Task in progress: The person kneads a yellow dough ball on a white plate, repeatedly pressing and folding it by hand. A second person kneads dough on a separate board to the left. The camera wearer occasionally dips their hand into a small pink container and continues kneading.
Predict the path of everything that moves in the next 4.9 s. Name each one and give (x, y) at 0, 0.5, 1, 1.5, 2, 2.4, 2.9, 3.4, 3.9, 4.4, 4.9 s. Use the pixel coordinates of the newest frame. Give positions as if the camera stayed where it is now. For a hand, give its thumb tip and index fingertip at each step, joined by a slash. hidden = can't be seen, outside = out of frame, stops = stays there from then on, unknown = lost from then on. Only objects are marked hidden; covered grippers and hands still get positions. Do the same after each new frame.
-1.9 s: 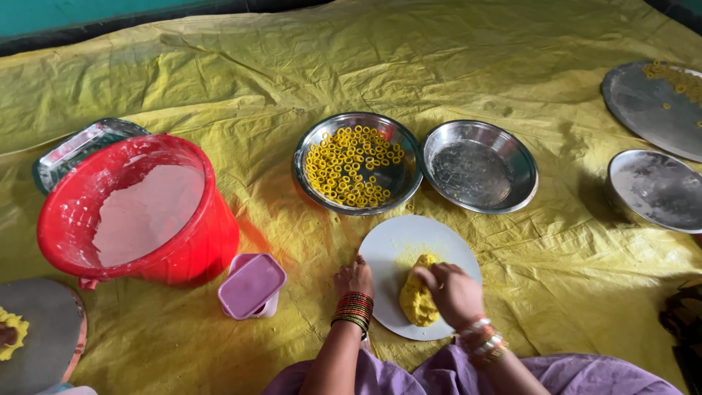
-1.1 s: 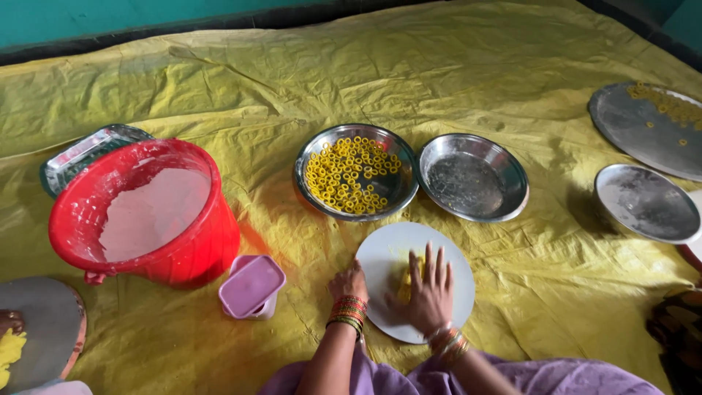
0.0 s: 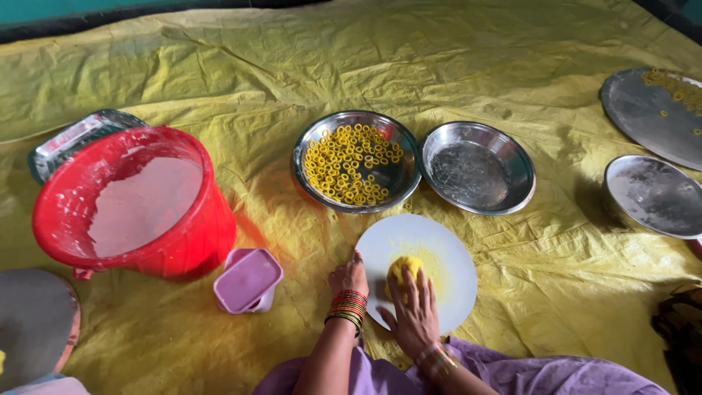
yellow dough ball: (406, 275) (401, 264) (415, 253) (472, 226) (416, 282) (408, 268) (480, 261) (431, 269) (418, 289) (431, 287) (410, 257)
left hand: (356, 267)/(354, 248) (356, 268)/(353, 258) (356, 261)/(353, 260) (355, 264)/(354, 253) (354, 266)/(353, 250) (353, 263)/(351, 248) (358, 260)/(352, 257) (357, 264)/(353, 257) (356, 266)/(352, 252) (358, 258)/(352, 263) (352, 266)/(348, 249)
right hand: (381, 303)/(393, 273) (371, 255)/(385, 239) (409, 223)/(409, 236) (471, 247)/(481, 210) (408, 284)/(418, 258) (396, 255)/(405, 259) (542, 247)/(490, 242) (405, 298)/(421, 261) (406, 274)/(419, 269) (459, 225)/(438, 241) (394, 253)/(411, 249)

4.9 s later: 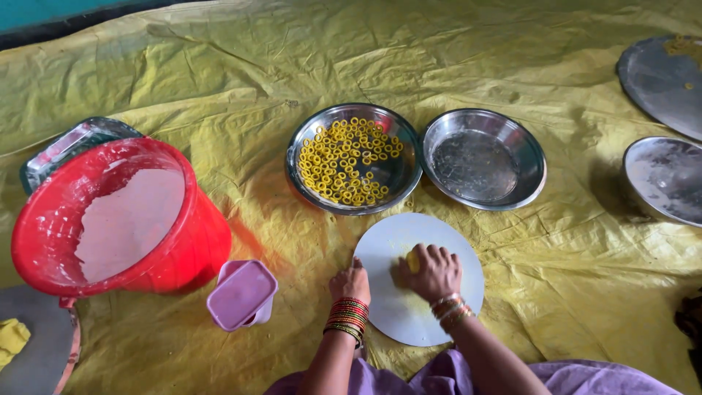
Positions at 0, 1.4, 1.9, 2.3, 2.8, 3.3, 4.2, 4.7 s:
yellow dough ball: (417, 264) (444, 247) (441, 309) (418, 292) (483, 259) (431, 271) (463, 261) (442, 294)
left hand: (356, 274)/(351, 256) (360, 270)/(356, 265) (359, 272)/(352, 259) (356, 276)/(350, 253) (365, 271)/(355, 271) (365, 265)/(355, 272) (364, 265)/(356, 270) (362, 266)/(353, 263)
right hand: (399, 261)/(418, 255) (392, 223)/(415, 232) (423, 333)/(421, 314) (408, 276)/(423, 281) (541, 243)/(486, 232) (417, 283)/(431, 255) (502, 232)/(476, 229) (454, 291)/(440, 272)

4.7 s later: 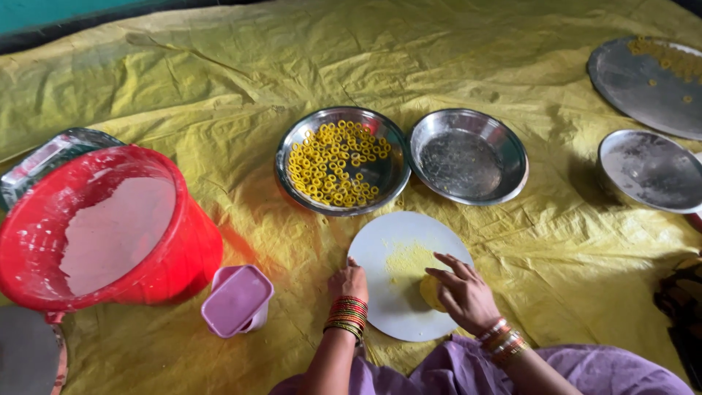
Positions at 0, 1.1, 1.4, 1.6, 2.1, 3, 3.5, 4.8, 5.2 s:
yellow dough ball: (434, 291) (473, 269) (535, 235) (486, 252) (426, 289) (497, 234) (426, 277) (422, 291) (422, 270)
left hand: (354, 267)/(345, 264) (355, 270)/(347, 253) (353, 264)/(346, 266) (350, 267)/(345, 263) (353, 264)/(348, 268) (356, 267)/(351, 270) (352, 265)/(348, 270) (359, 265)/(350, 266) (359, 288)/(350, 253)
right hand: (446, 286)/(431, 269) (496, 235)/(480, 241) (590, 260)/(558, 232) (456, 289)/(472, 255) (415, 262)/(433, 236) (576, 216)/(502, 204) (400, 318)/(413, 277) (420, 272)/(434, 249) (416, 253)/(426, 254)

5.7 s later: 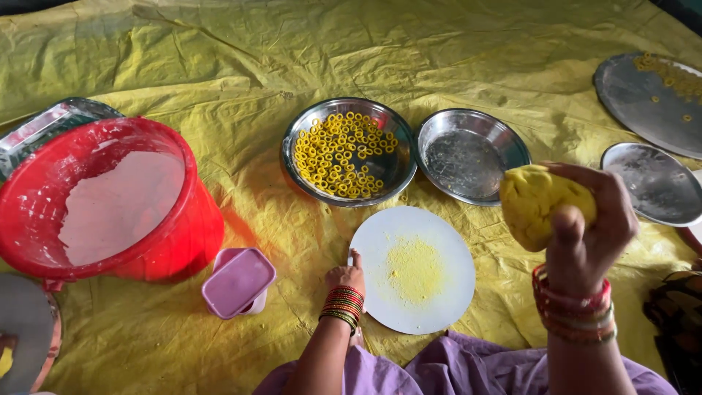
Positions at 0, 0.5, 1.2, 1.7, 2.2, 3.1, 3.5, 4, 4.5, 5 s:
yellow dough ball: (543, 205) (405, 264) (410, 272) (417, 305) (490, 308) (435, 272) (435, 266) (413, 279) (488, 245) (411, 272)
left hand: (355, 286)/(349, 246) (351, 280)/(348, 248) (348, 284)/(345, 249) (346, 278)/(346, 257) (356, 289)/(353, 258) (355, 283)/(351, 264) (360, 262)/(349, 260) (347, 258)/(346, 249) (355, 258)/(357, 253) (361, 256)/(357, 252)
right hand: (558, 225)/(551, 190) (401, 282)/(409, 262) (362, 263)/(384, 227) (400, 311)/(409, 286) (525, 286)/(489, 278) (398, 302)/(420, 259) (454, 186)/(468, 165) (394, 288)/(413, 253) (512, 231)/(501, 229) (399, 299)/(406, 256)

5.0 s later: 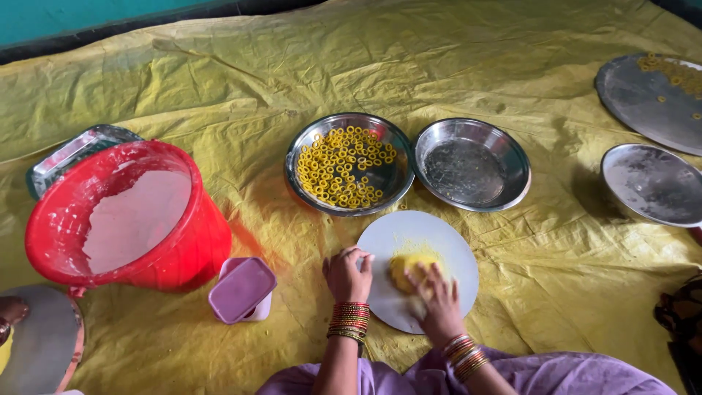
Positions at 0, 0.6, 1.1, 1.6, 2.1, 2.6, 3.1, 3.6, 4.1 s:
yellow dough ball: (414, 271) (417, 275) (419, 238) (427, 232) (412, 275) (415, 278) (417, 241) (420, 233) (414, 256)
left hand: (368, 259)/(365, 255) (449, 293)/(427, 253) (446, 230)/(414, 200) (445, 207)/(417, 172) (441, 316)/(408, 266) (444, 306)/(412, 261) (449, 218)/(428, 185) (449, 210)/(433, 178) (445, 257)/(431, 229)
right hand: (405, 299)/(409, 257) (437, 269)/(448, 243) (438, 261)/(449, 235) (441, 257)/(450, 233) (446, 259)/(447, 243) (452, 263)/(477, 248) (454, 264)/(479, 251) stops

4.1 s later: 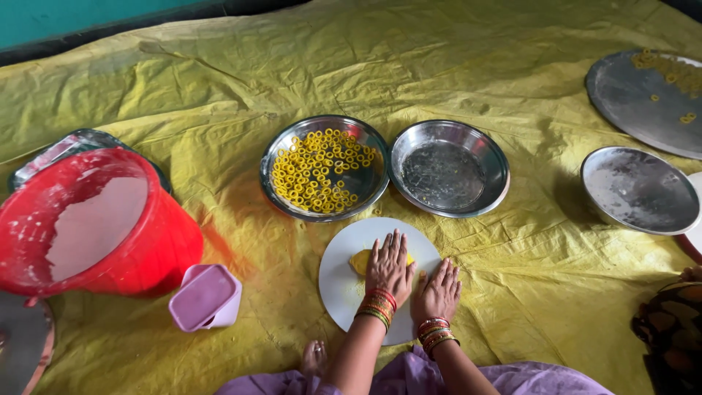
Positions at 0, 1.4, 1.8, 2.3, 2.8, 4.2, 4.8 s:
yellow dough ball: (380, 262) (380, 232) (374, 287) (387, 275) (397, 247) (377, 233) (387, 232)
left hand: (414, 263)/(401, 234) (328, 286)/(316, 273) (331, 288)/(323, 276) (330, 285)/(324, 276) (331, 286)/(322, 281) (336, 284)/(326, 276) (337, 285)/(326, 275)
right hand: (425, 273)/(449, 259) (372, 198)/(404, 173) (352, 315)/(387, 272) (339, 271)/(352, 239) (366, 209)/(401, 187) (371, 265)/(383, 218) (368, 315)/(387, 294)

